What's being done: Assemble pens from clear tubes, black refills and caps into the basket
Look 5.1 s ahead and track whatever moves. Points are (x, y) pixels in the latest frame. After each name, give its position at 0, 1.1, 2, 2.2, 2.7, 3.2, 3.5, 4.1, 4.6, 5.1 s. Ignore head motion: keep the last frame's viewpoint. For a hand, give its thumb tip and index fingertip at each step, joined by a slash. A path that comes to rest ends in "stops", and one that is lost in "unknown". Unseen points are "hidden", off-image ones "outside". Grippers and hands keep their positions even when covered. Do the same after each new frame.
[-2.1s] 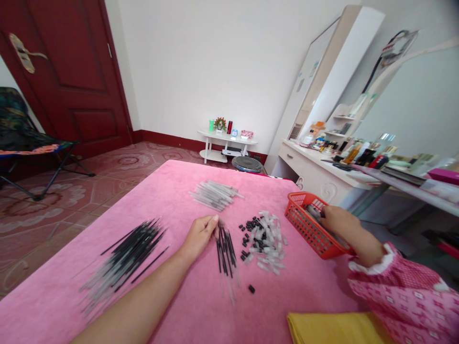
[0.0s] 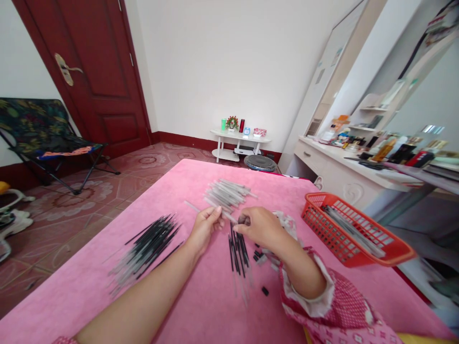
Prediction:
black pen refill: (242, 243) (239, 223) (237, 220) hidden hidden hidden hidden hidden hidden hidden
small black end cap: hidden hidden hidden hidden (257, 232) (241, 216) stops
left hand: (221, 208)/(226, 213) (208, 205)/(209, 206) (221, 211)/(222, 212) (213, 209)/(215, 208) (213, 209)/(215, 209) (218, 209)/(219, 210) (220, 210)/(220, 212) stops
right hand: (239, 227)/(242, 226) (255, 235)/(252, 240) (249, 222)/(249, 227) (251, 218)/(251, 220) (262, 240)/(261, 237) (244, 219)/(241, 217) (241, 219)/(238, 216) (240, 219)/(238, 216) (242, 212)/(243, 225) (238, 215)/(241, 223)

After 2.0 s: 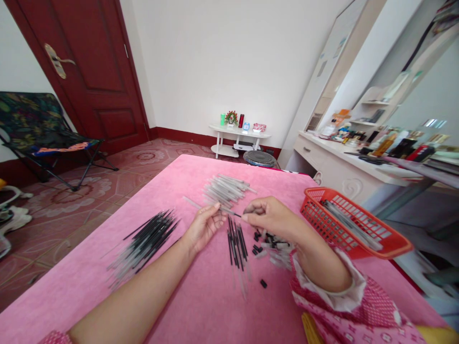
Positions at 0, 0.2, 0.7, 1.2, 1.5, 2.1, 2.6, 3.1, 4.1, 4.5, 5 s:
small black end cap: hidden hidden (256, 226) (240, 211) (237, 211) (237, 211) (239, 211) (238, 211) (239, 212) (238, 213) (235, 211)
right hand: (248, 216)/(248, 221) (250, 212)/(250, 214) (261, 234)/(260, 231) (243, 214)/(240, 212) (240, 214)/(237, 211) (239, 214)/(237, 211) (241, 206)/(242, 219) (237, 210)/(240, 217) (238, 209)/(241, 220) (238, 208)/(240, 221) (249, 296)/(248, 278)

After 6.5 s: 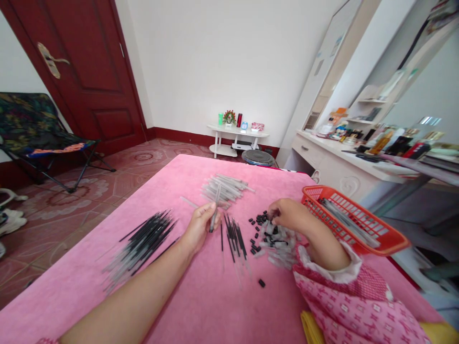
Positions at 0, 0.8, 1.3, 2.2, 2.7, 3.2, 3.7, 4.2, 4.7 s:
clear pen tube: (215, 207) (229, 208) (235, 211) (231, 216) (233, 221) (294, 172) (325, 188) (325, 201) hidden
clear pen tube: (190, 202) (190, 202) (190, 202) (190, 202) (190, 202) (194, 203) (197, 203) (200, 202) (203, 202)
clear pen cap: hidden (261, 212) (257, 200) (248, 207) (244, 220) hidden hidden hidden hidden
left hand: (217, 204)/(224, 208) (224, 209)/(223, 221) (231, 214)/(227, 225) (231, 220)/(233, 225) (235, 226)/(236, 224) (200, 209)/(204, 206) (210, 212)/(209, 214) (210, 213)/(209, 213) (205, 213)/(208, 206)
right hand: (276, 220)/(269, 219) (264, 214)/(262, 215) (255, 206)/(252, 205) (247, 211)/(244, 215) (242, 222)/(246, 230) (301, 180)/(300, 177) (336, 192)/(330, 188) (334, 202)/(329, 204) (258, 216)/(250, 216)

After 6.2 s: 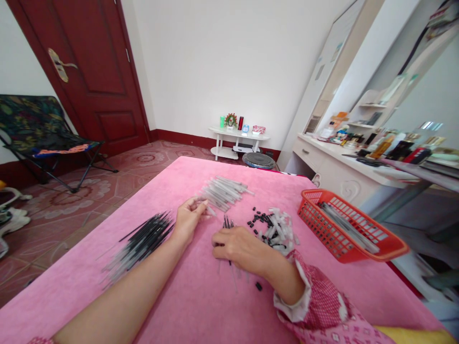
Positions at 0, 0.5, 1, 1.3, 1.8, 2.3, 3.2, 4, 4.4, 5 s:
clear pen tube: (204, 205) (204, 204) (205, 203) (206, 205) (206, 205) (210, 205) (212, 208) stops
black pen refill: (219, 251) (217, 259) (239, 210) (233, 215) (220, 218) hidden hidden hidden hidden hidden
left hand: (209, 202)/(207, 199) (208, 201)/(206, 199) (207, 202)/(205, 195) (209, 203)/(208, 197) (209, 203)/(204, 197) (211, 205)/(210, 198) (215, 206)/(209, 198) (218, 208)/(210, 198) stops
right hand: (219, 255)/(221, 257) (217, 255)/(219, 257) (247, 216)/(246, 209) (242, 220)/(239, 218) (235, 230)/(227, 229) (240, 213)/(234, 210) (232, 220)/(230, 218) stops

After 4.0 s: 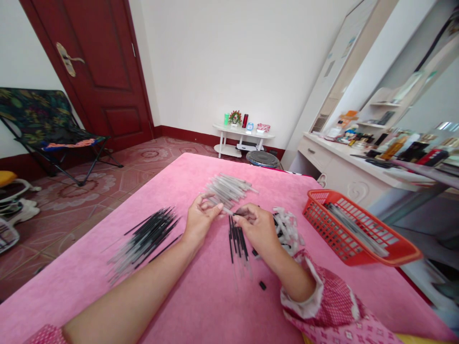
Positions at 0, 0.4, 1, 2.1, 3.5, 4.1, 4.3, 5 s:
small black end cap: (234, 215) (234, 215) (234, 215) (235, 215) (235, 214) (231, 220) (216, 229) hidden
left hand: (223, 205)/(215, 195) (223, 205)/(214, 195) (225, 206)/(215, 195) (226, 206)/(216, 196) (225, 207)/(217, 196) (224, 207)/(217, 195) (222, 208)/(219, 193) (225, 208)/(228, 202)
right hand: (237, 218)/(235, 217) (237, 217)/(237, 217) (238, 216)/(237, 217) (237, 216)/(237, 222) (235, 215)/(235, 227) (249, 206)/(249, 217) (275, 203)/(272, 200) (279, 211)/(284, 213)

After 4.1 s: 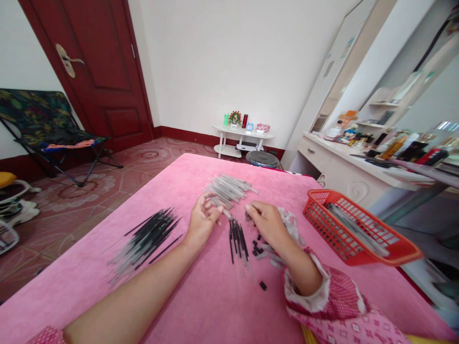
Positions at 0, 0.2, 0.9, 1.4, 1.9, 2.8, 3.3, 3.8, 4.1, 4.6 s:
clear pen tube: (219, 208) (218, 207) (228, 206) (233, 211) (237, 214) (232, 227) (284, 185) hidden hidden hidden
small black end cap: (232, 221) (216, 229) hidden hidden hidden hidden hidden hidden hidden hidden
clear pen cap: hidden hidden (280, 211) (260, 200) (253, 208) (247, 224) hidden hidden hidden hidden
left hand: (224, 207)/(217, 195) (222, 208)/(219, 193) (225, 209)/(228, 202) (234, 215)/(238, 209) (236, 220)/(239, 223) (224, 207)/(233, 211) (209, 197)/(226, 202) (213, 198)/(227, 204) (216, 199)/(228, 206) (214, 198)/(223, 210)
right hand: (249, 207)/(249, 217) (275, 203)/(272, 200) (279, 211)/(284, 213) (258, 206)/(255, 202) (253, 212)/(248, 214) (242, 231)/(241, 230) (292, 199)/(290, 197) (297, 213)/(296, 214) (241, 219)/(238, 219) (227, 208)/(229, 207)

